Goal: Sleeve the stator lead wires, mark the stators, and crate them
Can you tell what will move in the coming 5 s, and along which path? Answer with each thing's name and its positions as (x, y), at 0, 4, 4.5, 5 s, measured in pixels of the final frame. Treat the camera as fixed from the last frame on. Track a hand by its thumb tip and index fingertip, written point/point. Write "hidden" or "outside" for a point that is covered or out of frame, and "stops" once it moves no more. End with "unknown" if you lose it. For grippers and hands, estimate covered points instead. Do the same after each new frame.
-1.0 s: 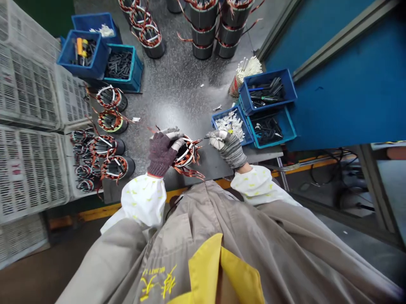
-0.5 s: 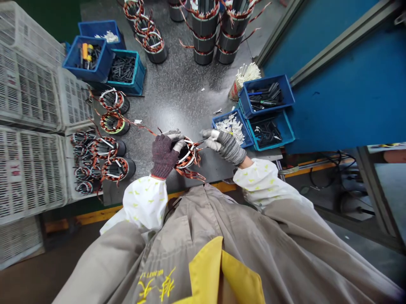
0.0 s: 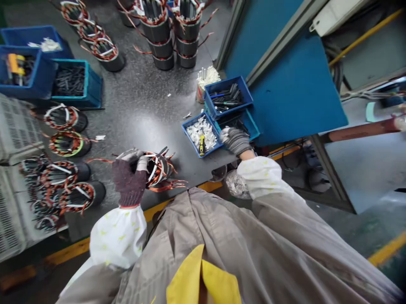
copper-wound stator: (157, 169) (156, 167) (150, 172) (148, 170)
left hand: (142, 158)/(140, 154) (146, 157)/(143, 154) (134, 165)/(138, 157) (133, 168)/(128, 160)
right hand: (222, 136)/(220, 136) (151, 129)/(142, 131) unknown

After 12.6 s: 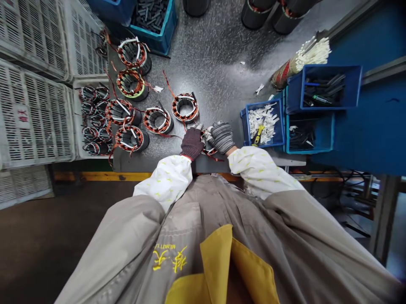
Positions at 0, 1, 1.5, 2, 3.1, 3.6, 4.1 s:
copper-wound stator: (209, 142) (194, 150) (161, 136) (165, 133) stops
left hand: (201, 143)/(201, 125) (190, 142)/(187, 131) (161, 127)/(156, 111) (269, 138)/(272, 123) (292, 134)/(284, 133) (283, 122)/(272, 126) (236, 121)/(233, 119)
right hand: (205, 135)/(207, 135) (229, 145)/(227, 144) unknown

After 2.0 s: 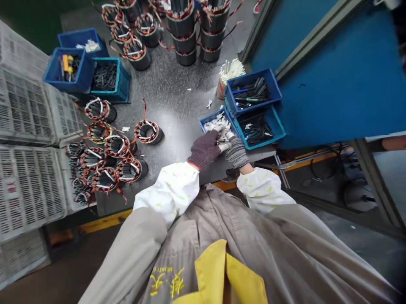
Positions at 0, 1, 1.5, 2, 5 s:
copper-wound stator: (181, 17) (181, 17) (181, 17) (181, 17) (168, 136)
copper-wound stator: (185, 42) (185, 42) (185, 42) (185, 42) (176, 146)
left hand: (224, 144)/(222, 131) (240, 135)/(235, 137) (225, 130)/(224, 133) (193, 139)/(194, 136) (165, 154)/(169, 147)

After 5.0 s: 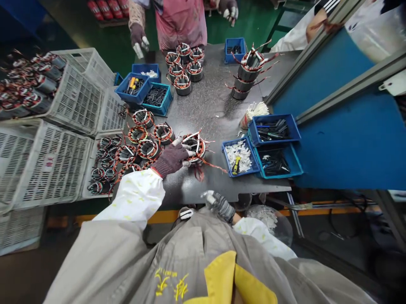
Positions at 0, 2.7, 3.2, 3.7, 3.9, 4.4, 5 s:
copper-wound stator: (193, 148) (196, 166) (198, 166) (199, 166) (199, 165) (200, 165) (195, 166)
left hand: (190, 162)/(194, 157) (197, 156)/(197, 153) stops

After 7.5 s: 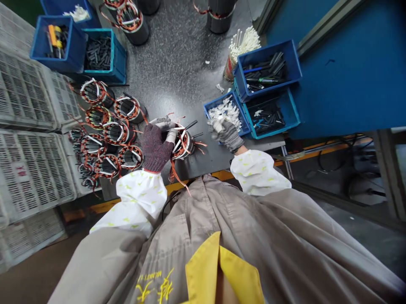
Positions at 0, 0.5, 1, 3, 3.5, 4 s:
copper-wound stator: (180, 143) (180, 139) (181, 141) (169, 142) (144, 121) (142, 132)
black insulating sleeve: (191, 125) (187, 123) (188, 124) (182, 122) (161, 119) (144, 117)
left hand: (172, 128)/(172, 127) (172, 127)/(171, 124) (172, 129)/(170, 124) (168, 143)/(159, 131) (152, 121)/(150, 120) (182, 150)/(178, 138)
right hand: (197, 129)/(195, 129) (259, 115)/(262, 115) unknown

